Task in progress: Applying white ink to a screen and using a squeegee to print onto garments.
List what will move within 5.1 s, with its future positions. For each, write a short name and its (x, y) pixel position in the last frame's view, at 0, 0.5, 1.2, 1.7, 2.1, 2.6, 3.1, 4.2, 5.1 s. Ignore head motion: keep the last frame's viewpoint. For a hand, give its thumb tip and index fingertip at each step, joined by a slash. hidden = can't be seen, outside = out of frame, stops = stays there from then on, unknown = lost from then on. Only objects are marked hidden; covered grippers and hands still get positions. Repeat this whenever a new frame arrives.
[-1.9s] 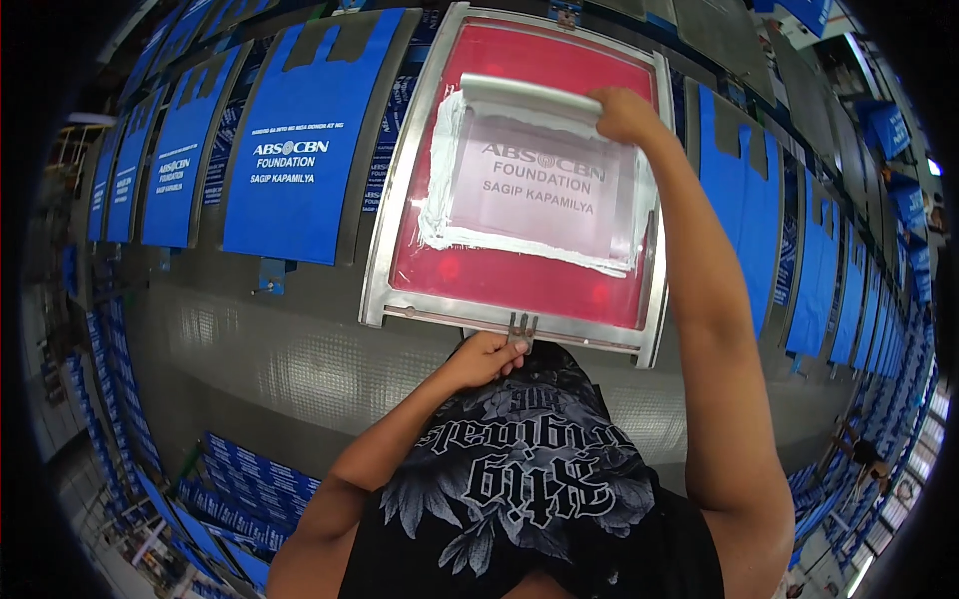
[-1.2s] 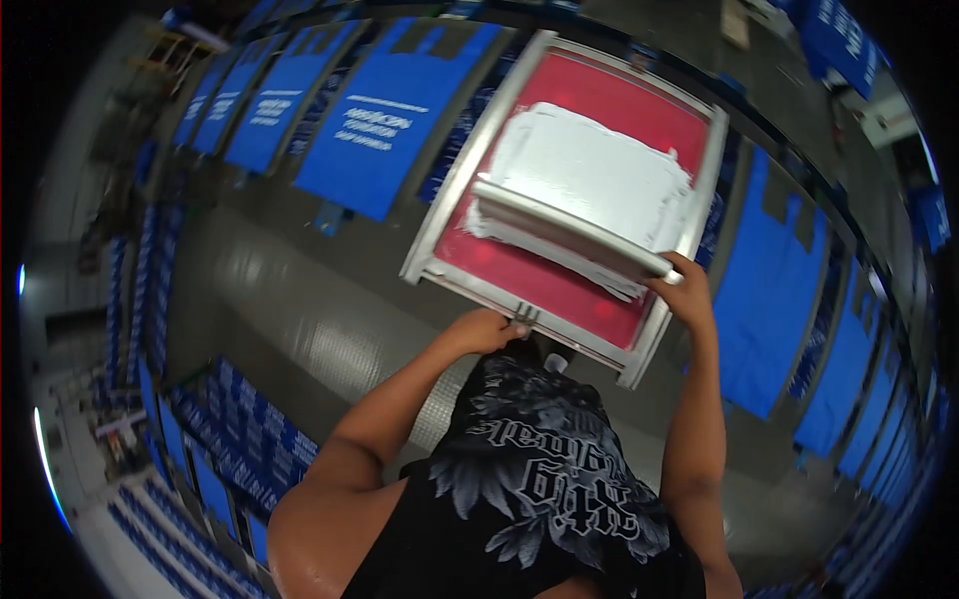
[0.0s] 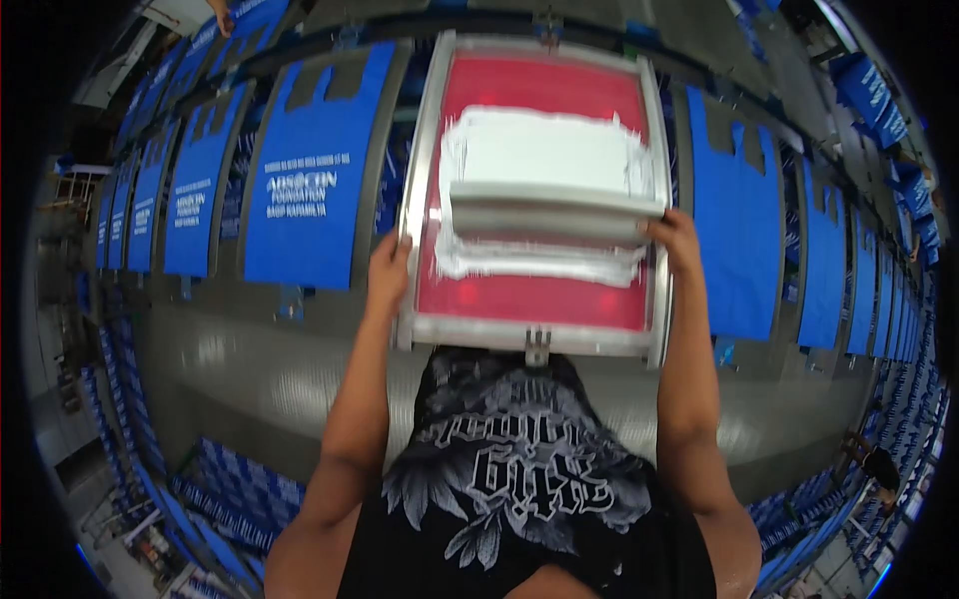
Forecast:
metal squeegee: (554, 217) (548, 211) (546, 274) (543, 212) (547, 180) (541, 215) (542, 257) (529, 121) (549, 211)
left hand: (406, 237)/(401, 230) (406, 226)/(405, 223) (476, 262)/(475, 237) (467, 233)/(477, 205) (479, 189)/(479, 171) (472, 221)/(476, 199) (462, 257)/(474, 239) (538, 351)/(530, 375) (425, 248)/(411, 256)
right hand: (643, 228)/(642, 213) (634, 225)/(634, 208) (627, 284)/(620, 267) (621, 236)/(612, 217) (623, 197)/(610, 181) (624, 227)/(610, 210) (619, 272)/(606, 252) (601, 143)/(580, 120) (625, 234)/(625, 222)

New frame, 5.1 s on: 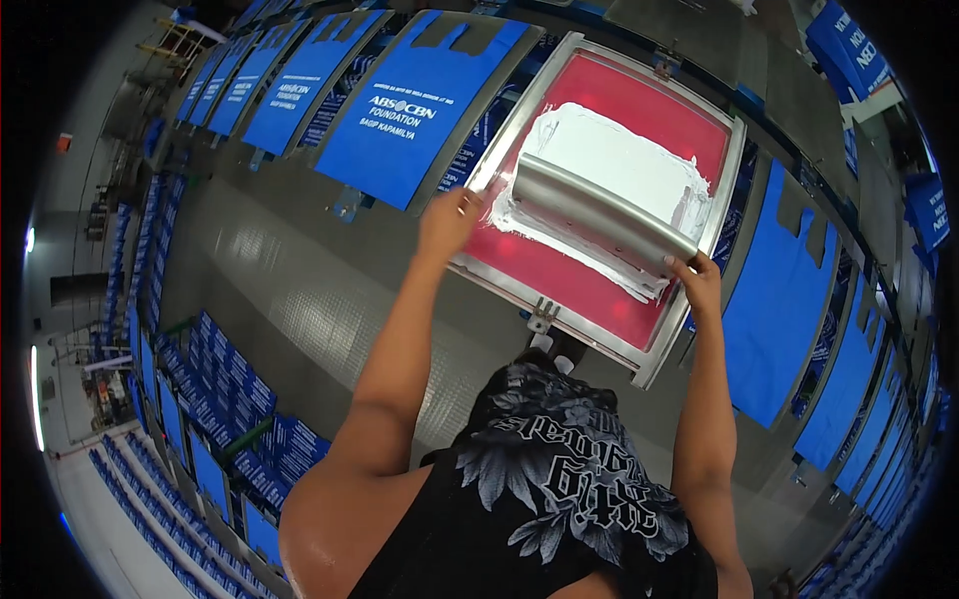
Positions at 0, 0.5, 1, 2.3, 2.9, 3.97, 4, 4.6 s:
red printing screen with aluminum frame: (601, 202) (633, 218) (722, 296) (417, 123) (407, 155) (411, 117) stops
metal squeegee: (605, 216) (652, 253) (741, 342) (407, 140) (424, 149) (411, 113) (419, 101) (366, 190)
left hand: (483, 202)/(468, 208) (520, 218)/(510, 205) (648, 289)/(634, 267) (305, 144)/(314, 145) (320, 130)/(329, 132) (350, 116)/(357, 104) (359, 103)/(367, 90) (321, 180)/(329, 165)
right hand: (667, 261)/(671, 252) (718, 295)/(722, 283) (787, 388)/(792, 375) (472, 151)/(486, 143) (492, 155)/(509, 152) (481, 158)/(483, 139) (488, 138)/(490, 119) (422, 228)/(425, 207)

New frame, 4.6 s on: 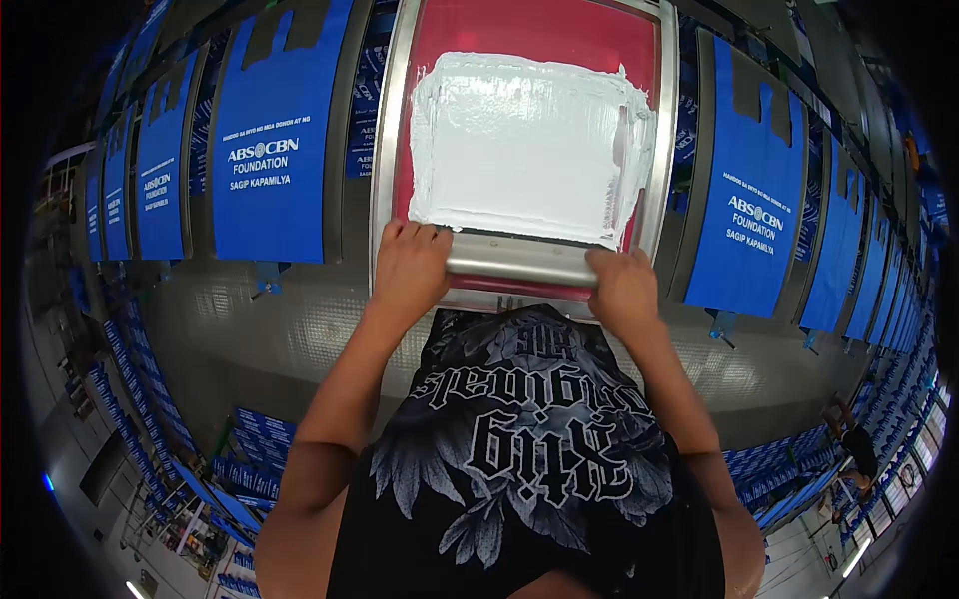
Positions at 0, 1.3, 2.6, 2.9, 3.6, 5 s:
metal squeegee: (520, 261) (544, 93) (536, 70) (529, 46) (518, 131) (679, 155)
left hand: (437, 263)/(445, 242) (475, 106)/(470, 89) (465, 71)/(456, 43) (480, 252)/(461, 250) (517, 329)/(515, 348) (373, 205)/(367, 192)
right hand: (608, 286)/(596, 260) (624, 129)/(609, 105) (628, 87)/(606, 63) (632, 69)/(612, 42) (607, 159)/(577, 126) (683, 194)/(678, 173)

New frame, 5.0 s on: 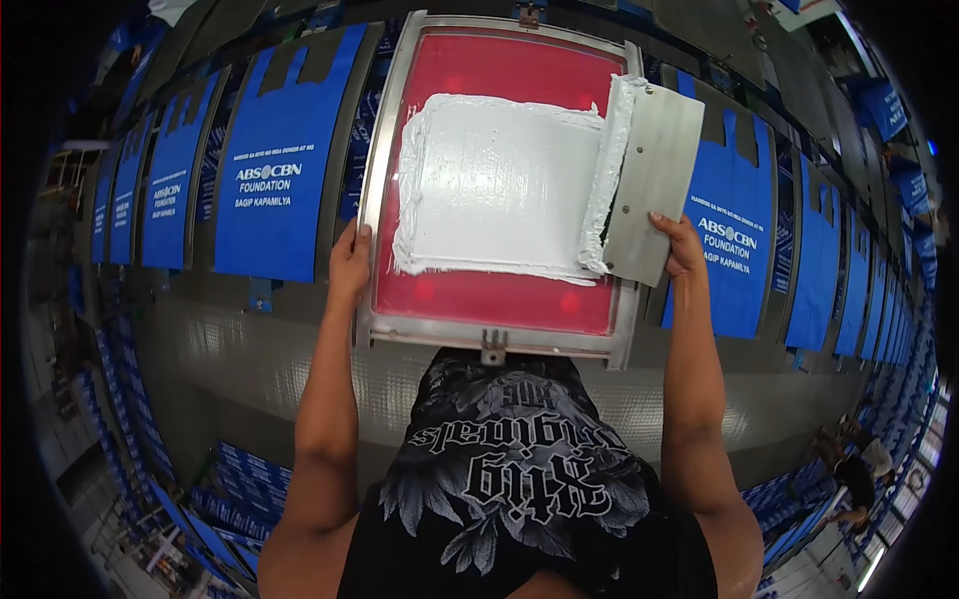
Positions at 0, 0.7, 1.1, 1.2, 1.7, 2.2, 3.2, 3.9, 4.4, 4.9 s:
red printing screen with aluminum frame: (506, 187) (729, 415) (669, 266) (633, 235) (501, 184) (506, 187) (505, 185) (511, 179) stops
metal squeegee: (650, 183) (770, 583) (800, 383) (785, 323) (649, 183) (659, 172) (576, 120) (509, 168) (504, 270) (521, 132)
left hand: (367, 228)/(362, 218) (644, 358)/(650, 318) (522, 251)/(518, 221) (473, 241)/(468, 214) (360, 230)/(357, 218) (375, 211)/(367, 203) (379, 223)/(362, 211) (444, 172)/(454, 157) (429, 284)/(436, 265) (451, 142)/(452, 131)
right hand: (655, 217)/(651, 201) (739, 597)/(748, 579) (776, 430)/(775, 407) (764, 379)/(762, 353) (652, 219)/(648, 199) (660, 206)/(649, 195) (617, 172)/(616, 149) (583, 185)/(576, 173) (583, 297)/(573, 275) (594, 161)/(581, 139)

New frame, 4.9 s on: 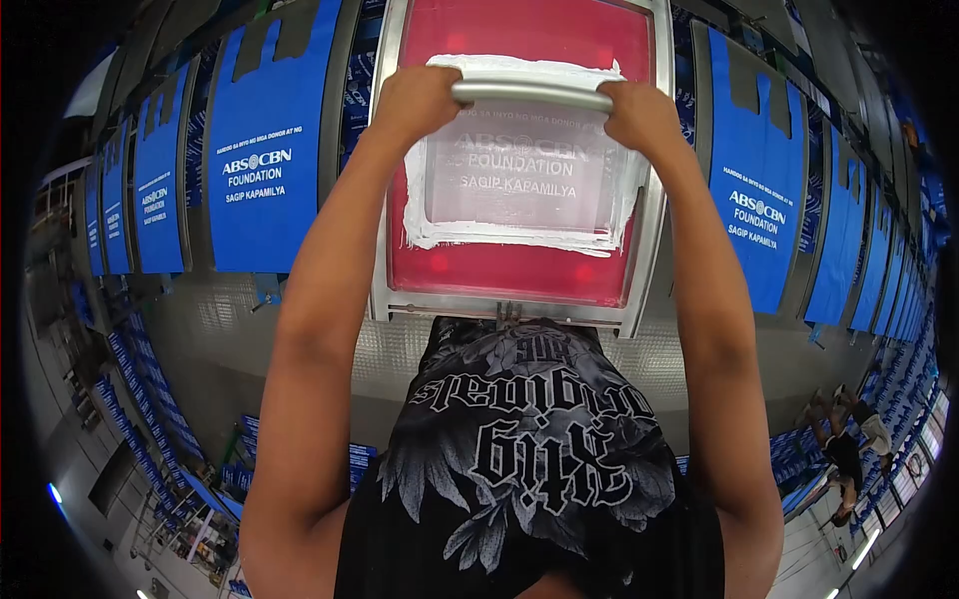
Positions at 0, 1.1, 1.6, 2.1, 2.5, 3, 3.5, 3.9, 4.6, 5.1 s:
red printing screen with aluminum frame: (523, 153) (523, 153) (523, 153) (523, 153) (514, 152) (512, 157) (508, 140) (504, 141) (760, 248) (802, 247)
metal squeegee: (530, 96) (534, 83) (525, 133) (516, 50) (496, 50) (511, 267) (517, 208) (511, 186) (758, 288) (801, 274)
left hand: (449, 112)/(450, 100) (463, 107)/(454, 87) (448, 142)/(449, 127) (456, 239)/(439, 226) (509, 332)/(512, 343) (516, 333)/(516, 349) (504, 310)/(489, 317) (359, 222)/(352, 213) (664, 249)/(651, 227) (748, 259)/(730, 240)
right hand: (615, 127)/(599, 102) (622, 120)/(600, 96) (612, 163)/(595, 135) (624, 65)/(599, 38) (584, 66)/(561, 38) (578, 274)/(559, 252) (618, 235)/(621, 206) (604, 199)/(606, 191) (789, 328)/(791, 315) (827, 306)/(828, 292)

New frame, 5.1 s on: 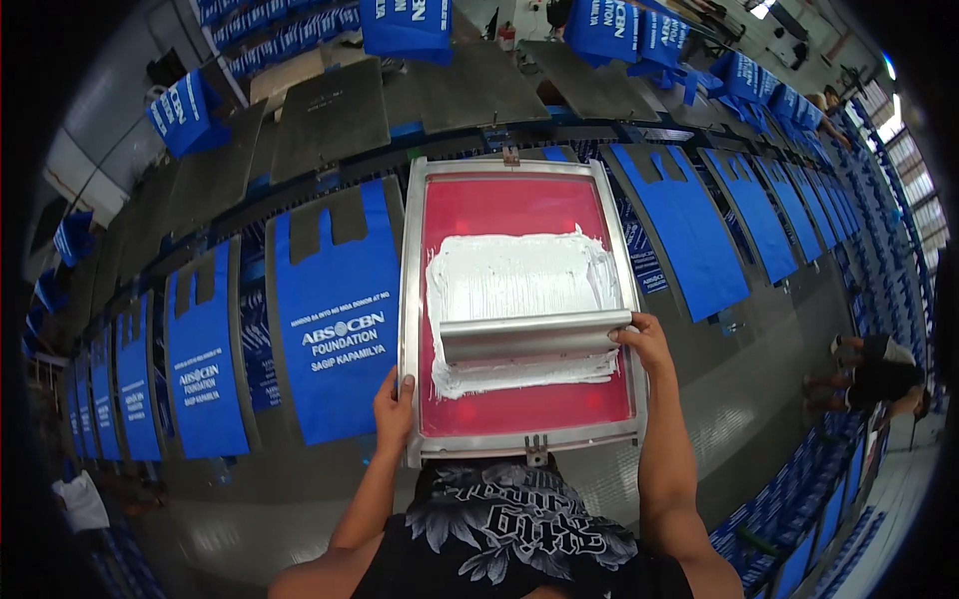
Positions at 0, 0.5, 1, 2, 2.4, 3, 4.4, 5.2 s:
red printing screen with aluminum frame: (523, 307) (538, 280) (542, 295) (540, 280) stops
metal squeegee: (536, 337) (558, 297) (552, 286) (566, 286) (565, 311) (576, 349) (553, 276) (579, 332)
left hand: (409, 376)/(401, 368) (454, 356)/(441, 352) (454, 347)/(436, 349) (509, 299)/(504, 291) (511, 345)/(508, 322) (520, 375)/(521, 355) (502, 301)/(496, 288) (518, 357)/(518, 339)
right hand: (614, 337)/(610, 321) (630, 284)/(623, 273) (623, 272)/(616, 264) (626, 280)/(610, 268) (628, 296)/(612, 284) (637, 330)/(619, 317) (620, 268)/(601, 259) (635, 311)/(617, 302)

